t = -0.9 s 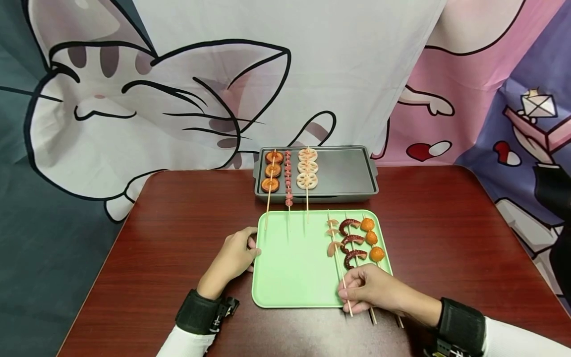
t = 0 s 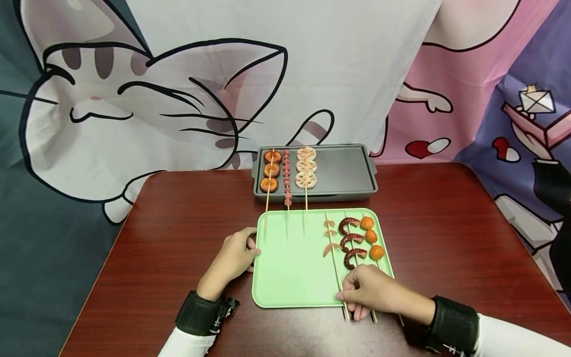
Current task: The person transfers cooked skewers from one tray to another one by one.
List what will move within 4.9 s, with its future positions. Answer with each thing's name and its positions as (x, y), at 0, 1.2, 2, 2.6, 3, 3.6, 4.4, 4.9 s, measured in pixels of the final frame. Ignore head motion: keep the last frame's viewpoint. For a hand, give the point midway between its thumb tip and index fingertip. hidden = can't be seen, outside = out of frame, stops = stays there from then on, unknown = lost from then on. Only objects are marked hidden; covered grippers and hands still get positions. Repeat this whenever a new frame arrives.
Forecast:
left hand: (254, 241) (255, 241) (254, 241) (254, 241) (254, 240) (254, 240) (244, 225) (258, 201)
right hand: (335, 302) (339, 255) (378, 214) (378, 225) (374, 239) stops

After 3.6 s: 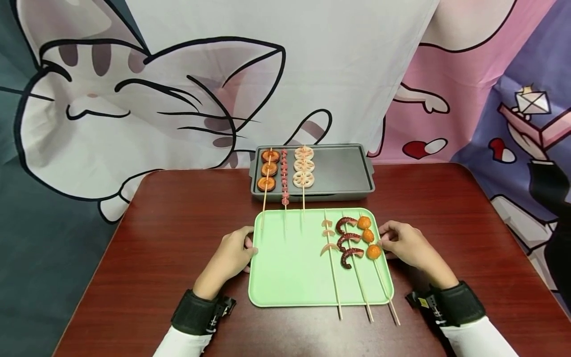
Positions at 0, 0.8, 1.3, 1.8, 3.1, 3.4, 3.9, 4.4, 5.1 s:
left hand: (251, 239) (241, 224) (255, 200) (273, 190) (299, 198) (298, 198) (300, 202) (301, 200) (303, 206)

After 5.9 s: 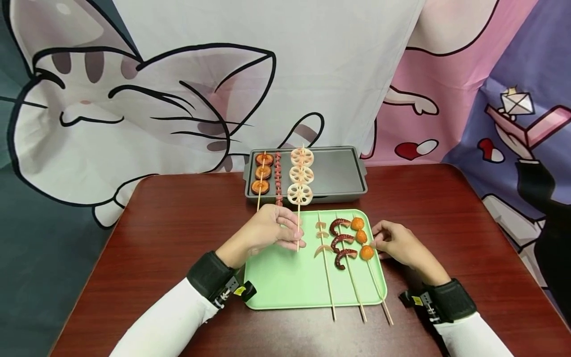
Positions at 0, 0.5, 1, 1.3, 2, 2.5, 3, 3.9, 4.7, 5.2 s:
lotus root slice skewer: (300, 194) (299, 211) (297, 230) (297, 242) (303, 260) stops
left hand: (293, 232) (293, 253) (290, 273) (293, 285) (298, 302) (300, 301) (301, 302) (297, 280) (264, 216) (265, 203)

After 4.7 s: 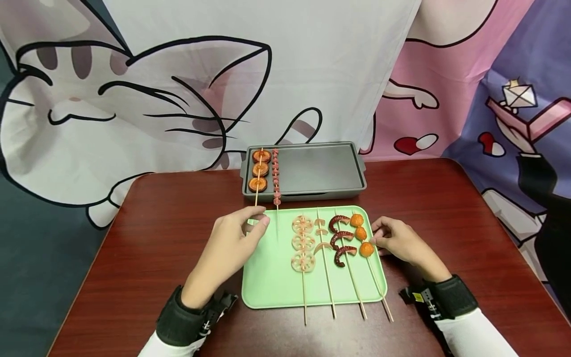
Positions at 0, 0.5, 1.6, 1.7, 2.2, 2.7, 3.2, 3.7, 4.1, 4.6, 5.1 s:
skewer with small red meat pieces: (277, 189) (277, 189) (277, 189) (276, 190) (277, 189) (278, 186) (277, 182) (280, 194) (280, 202) (282, 221) (283, 241)
left hand: (262, 215) (262, 201) (272, 211) (273, 211) (277, 216) (275, 216) (273, 213) (274, 226) (274, 237) (276, 258) (278, 282)

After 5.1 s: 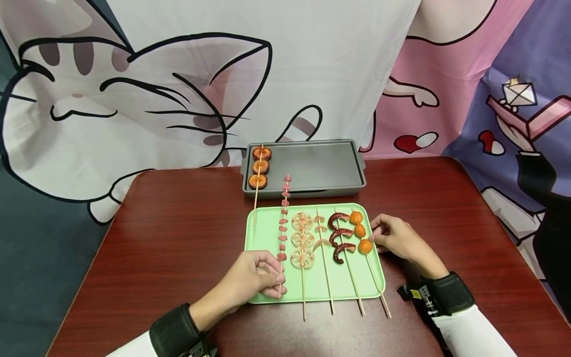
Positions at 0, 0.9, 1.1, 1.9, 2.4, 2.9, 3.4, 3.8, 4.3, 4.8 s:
skewer with small red meat pieces: (283, 237) (283, 261) (285, 263) stops
left hand: (278, 278) (280, 299) (281, 299) (283, 299) (280, 299) (274, 285) (254, 248) (229, 211) (218, 188) (227, 187)

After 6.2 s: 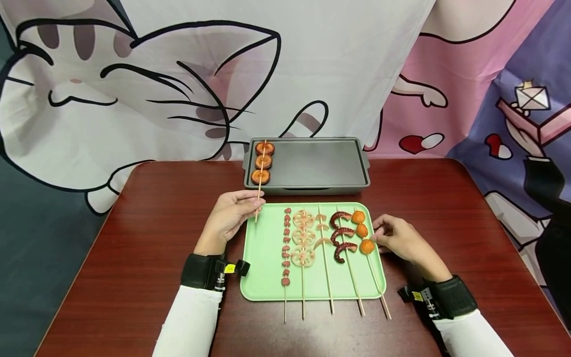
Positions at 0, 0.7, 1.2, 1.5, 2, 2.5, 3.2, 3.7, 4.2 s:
skewer with three orange-brown mushroom caps: (260, 177) (261, 177) (259, 178) (261, 177) (260, 182) (260, 188) (260, 208) (257, 226) (261, 243)
left hand: (253, 197) (255, 198) (255, 200) (256, 200) (256, 207) (254, 217) (252, 241) (248, 263) (252, 280)

